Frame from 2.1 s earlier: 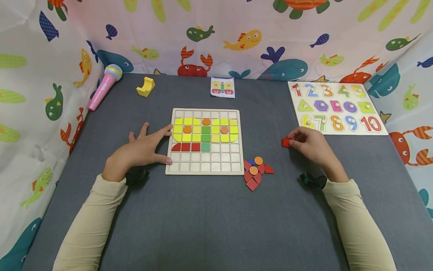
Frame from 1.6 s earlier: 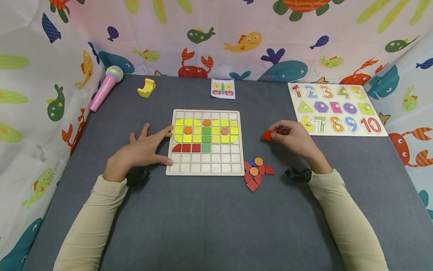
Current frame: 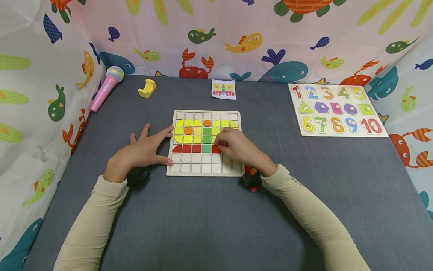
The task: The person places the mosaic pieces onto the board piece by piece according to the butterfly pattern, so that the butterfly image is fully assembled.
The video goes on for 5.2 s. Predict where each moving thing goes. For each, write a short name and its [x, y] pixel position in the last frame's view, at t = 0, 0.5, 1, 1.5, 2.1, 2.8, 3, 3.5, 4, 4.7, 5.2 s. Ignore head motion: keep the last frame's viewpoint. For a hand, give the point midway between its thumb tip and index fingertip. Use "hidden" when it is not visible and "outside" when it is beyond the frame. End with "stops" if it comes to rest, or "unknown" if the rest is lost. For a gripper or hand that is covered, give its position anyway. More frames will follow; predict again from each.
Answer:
red square tile: [253, 189] [253, 189] [253, 189] [253, 189] [255, 187] [254, 174] [253, 173] [251, 168] [241, 143] [224, 150] [225, 148]
red quarter-circle tile: [249, 177] [249, 177] [249, 177] [249, 177] [248, 176] hidden hidden hidden [253, 165] stops
right hand: [218, 147] [224, 149] [249, 152] [257, 166] [253, 187] [253, 175] [254, 174] [251, 170] [242, 141] [226, 147] [227, 144]

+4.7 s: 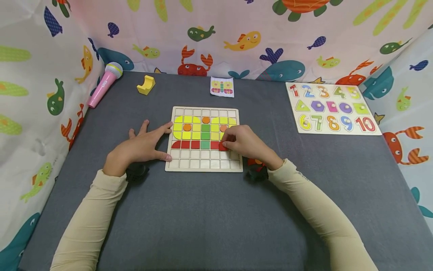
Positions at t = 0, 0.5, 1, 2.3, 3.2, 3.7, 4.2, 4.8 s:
red quarter-circle tile: hidden hidden hidden [248, 152] [249, 139] [234, 141] [233, 145] [234, 145]
right hand: [224, 144] [225, 141] [225, 145] [245, 156] [249, 135] [235, 139] [232, 143] [240, 148]

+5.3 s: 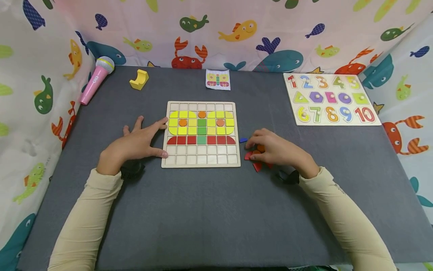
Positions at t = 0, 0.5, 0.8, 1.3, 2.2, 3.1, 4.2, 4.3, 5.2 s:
red quarter-circle tile: [248, 156] [248, 150] [244, 135] [212, 127] [171, 144] [171, 148] stops
right hand: [249, 155] [250, 150] [243, 135] [213, 125] [174, 143] [176, 147] [193, 143] [198, 142] [259, 141]

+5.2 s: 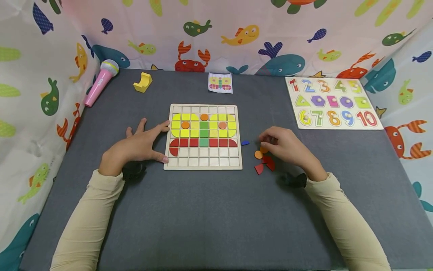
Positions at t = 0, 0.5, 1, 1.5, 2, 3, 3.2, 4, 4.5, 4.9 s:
orange round tile: [263, 150] [264, 151] [265, 151] [265, 149] [243, 139] [185, 150] stops
right hand: [261, 144] [265, 150] [266, 152] [266, 147] [245, 138] [187, 149] [186, 150] [187, 150] [203, 150] [232, 147]

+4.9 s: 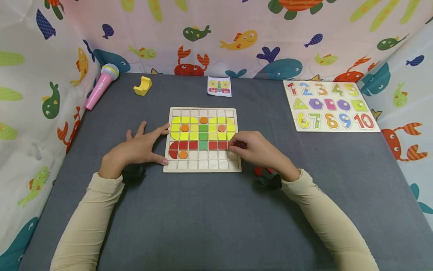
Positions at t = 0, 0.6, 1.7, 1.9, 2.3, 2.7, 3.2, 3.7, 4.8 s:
red quarter-circle tile: [258, 172] [258, 172] [233, 156] [220, 154] [198, 153] [191, 155] stops
right hand: [231, 149] [257, 169] [235, 156] [222, 153] [201, 151] [194, 153] [194, 155] [194, 154] [244, 144]

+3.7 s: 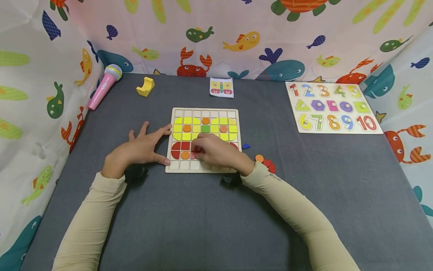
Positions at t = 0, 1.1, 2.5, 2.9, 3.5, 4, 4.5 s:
blue half-circle tile: [246, 146] [245, 147] [210, 149] [203, 154] stops
right hand: [196, 155] [246, 145] [213, 150] [207, 155] [208, 154] [223, 146] [256, 153]

